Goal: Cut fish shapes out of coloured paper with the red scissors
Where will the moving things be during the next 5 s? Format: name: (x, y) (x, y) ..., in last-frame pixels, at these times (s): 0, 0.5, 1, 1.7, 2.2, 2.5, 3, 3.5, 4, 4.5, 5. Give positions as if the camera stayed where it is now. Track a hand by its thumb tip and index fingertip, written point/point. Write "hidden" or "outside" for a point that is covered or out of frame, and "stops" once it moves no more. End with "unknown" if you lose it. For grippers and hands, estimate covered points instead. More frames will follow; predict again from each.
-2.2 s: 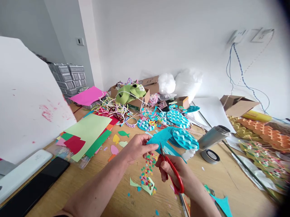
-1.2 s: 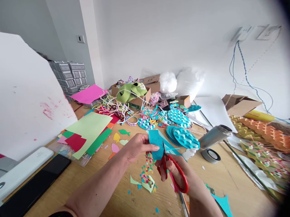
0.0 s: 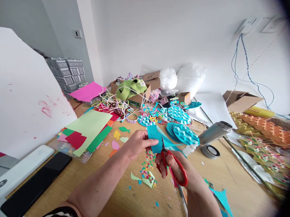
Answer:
right hand: (167, 154)/(157, 165) (167, 154)/(158, 167) (164, 155)/(158, 167) (164, 153)/(159, 168) (163, 155)/(159, 168) (164, 154)/(160, 167) (163, 154)/(159, 167) (164, 156)/(161, 169) (164, 156)/(161, 168) (165, 157)/(161, 169) (164, 158)/(162, 170)

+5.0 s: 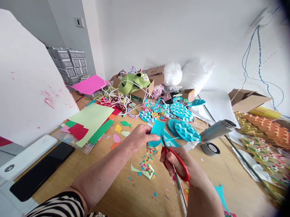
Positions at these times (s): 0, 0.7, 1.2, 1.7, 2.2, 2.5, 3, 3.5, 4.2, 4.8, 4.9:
teal paper piece: (157, 133) (158, 133) (159, 132) (160, 132) (161, 132) stops
right hand: (165, 152)/(163, 164) (166, 153)/(162, 164) (165, 152)/(162, 164) (165, 152)/(163, 163) (166, 154)/(163, 164) (165, 153)/(163, 164) (167, 158)/(165, 166) (165, 155)/(165, 165) (165, 156)/(163, 164) stops

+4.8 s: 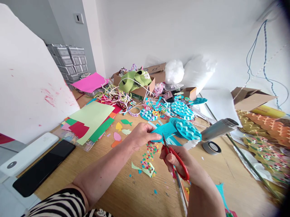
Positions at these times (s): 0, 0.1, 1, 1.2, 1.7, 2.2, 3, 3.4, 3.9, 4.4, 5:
right hand: (166, 156)/(164, 163) (166, 156)/(165, 162) (166, 157)/(164, 162) (165, 156)/(165, 162) (166, 154)/(165, 161) (167, 151)/(165, 162) (168, 149)/(162, 159) (168, 150)/(162, 160) (167, 152)/(162, 160) (166, 151)/(165, 162) (167, 149)/(161, 158)

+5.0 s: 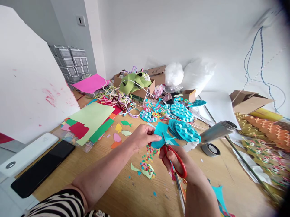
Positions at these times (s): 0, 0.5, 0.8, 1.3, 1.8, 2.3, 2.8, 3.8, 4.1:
teal paper piece: (159, 134) (159, 136) (159, 136) (159, 135) (160, 138) (160, 138) (160, 139) stops
right hand: (167, 151)/(160, 160) (166, 151)/(160, 160) (167, 152)/(161, 161) (166, 151)/(161, 160) (166, 151)/(166, 166) stops

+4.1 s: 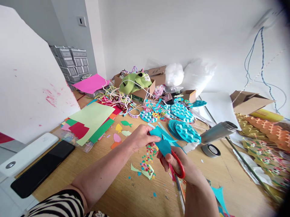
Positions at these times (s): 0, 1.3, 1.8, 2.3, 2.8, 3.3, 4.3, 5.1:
right hand: (166, 154)/(167, 167) (166, 152)/(162, 160) (167, 151)/(165, 162) (167, 152)/(165, 163) (158, 161)/(160, 159) (159, 161)/(160, 159) (153, 161)/(155, 157) (155, 156)/(164, 164)

